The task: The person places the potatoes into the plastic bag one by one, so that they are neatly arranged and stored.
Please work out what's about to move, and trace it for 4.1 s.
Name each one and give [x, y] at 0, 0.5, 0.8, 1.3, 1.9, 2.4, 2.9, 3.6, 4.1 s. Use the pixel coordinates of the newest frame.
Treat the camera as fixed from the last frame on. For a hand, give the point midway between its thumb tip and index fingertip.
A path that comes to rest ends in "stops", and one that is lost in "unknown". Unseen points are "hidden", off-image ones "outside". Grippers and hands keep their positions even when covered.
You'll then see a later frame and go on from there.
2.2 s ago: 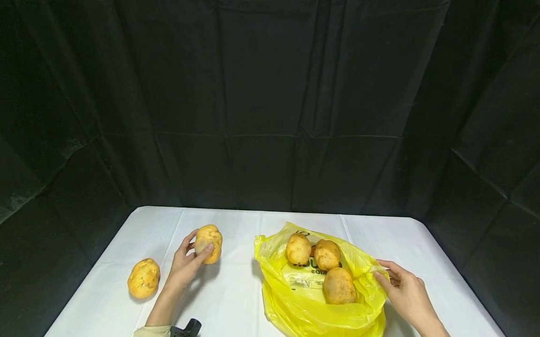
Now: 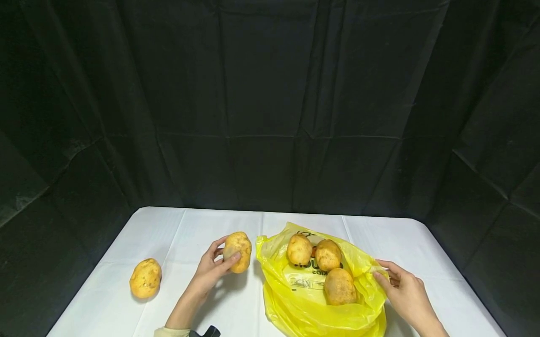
yellow-brown potato: [237, 252] [242, 256] [245, 258] [256, 258] [267, 261] [277, 264] [284, 268] [293, 272] [301, 277]
left hand: [247, 241] [251, 244] [254, 245] [264, 245] [275, 247] [285, 251] [292, 253] [301, 258] [309, 264]

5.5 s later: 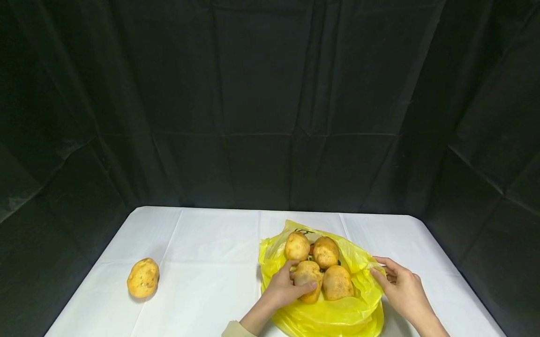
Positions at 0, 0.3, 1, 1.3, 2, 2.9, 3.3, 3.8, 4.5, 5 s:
left hand: [315, 267] [315, 267] [310, 265] [306, 263] [283, 258] [256, 259] [245, 261] [228, 259] [206, 258] [201, 262]

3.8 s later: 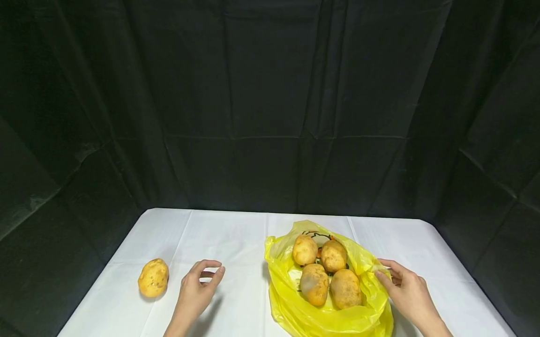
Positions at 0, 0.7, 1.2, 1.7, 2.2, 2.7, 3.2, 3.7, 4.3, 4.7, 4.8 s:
yellow potato with dark spots: [154, 279] [154, 279] [154, 279] [154, 279] [154, 279] [154, 279] [154, 278] [161, 276] [172, 272] [182, 271] [184, 272]
left hand: [236, 261] [214, 259] [209, 263] [203, 266] [186, 266] [170, 264] [160, 266] [170, 263] [182, 259] [192, 257] [195, 257]

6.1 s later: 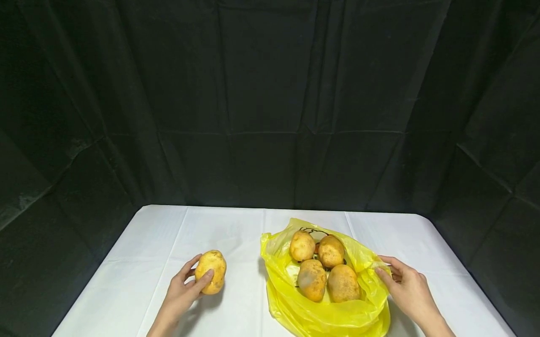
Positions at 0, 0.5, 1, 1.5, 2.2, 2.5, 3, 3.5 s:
yellow potato with dark spots: [211, 272] [224, 275] [241, 271] [257, 266] [279, 265] [283, 265] [284, 268] [286, 270]
left hand: [221, 257] [234, 259] [250, 256] [265, 252] [285, 251] [289, 251] [292, 256] [294, 258]

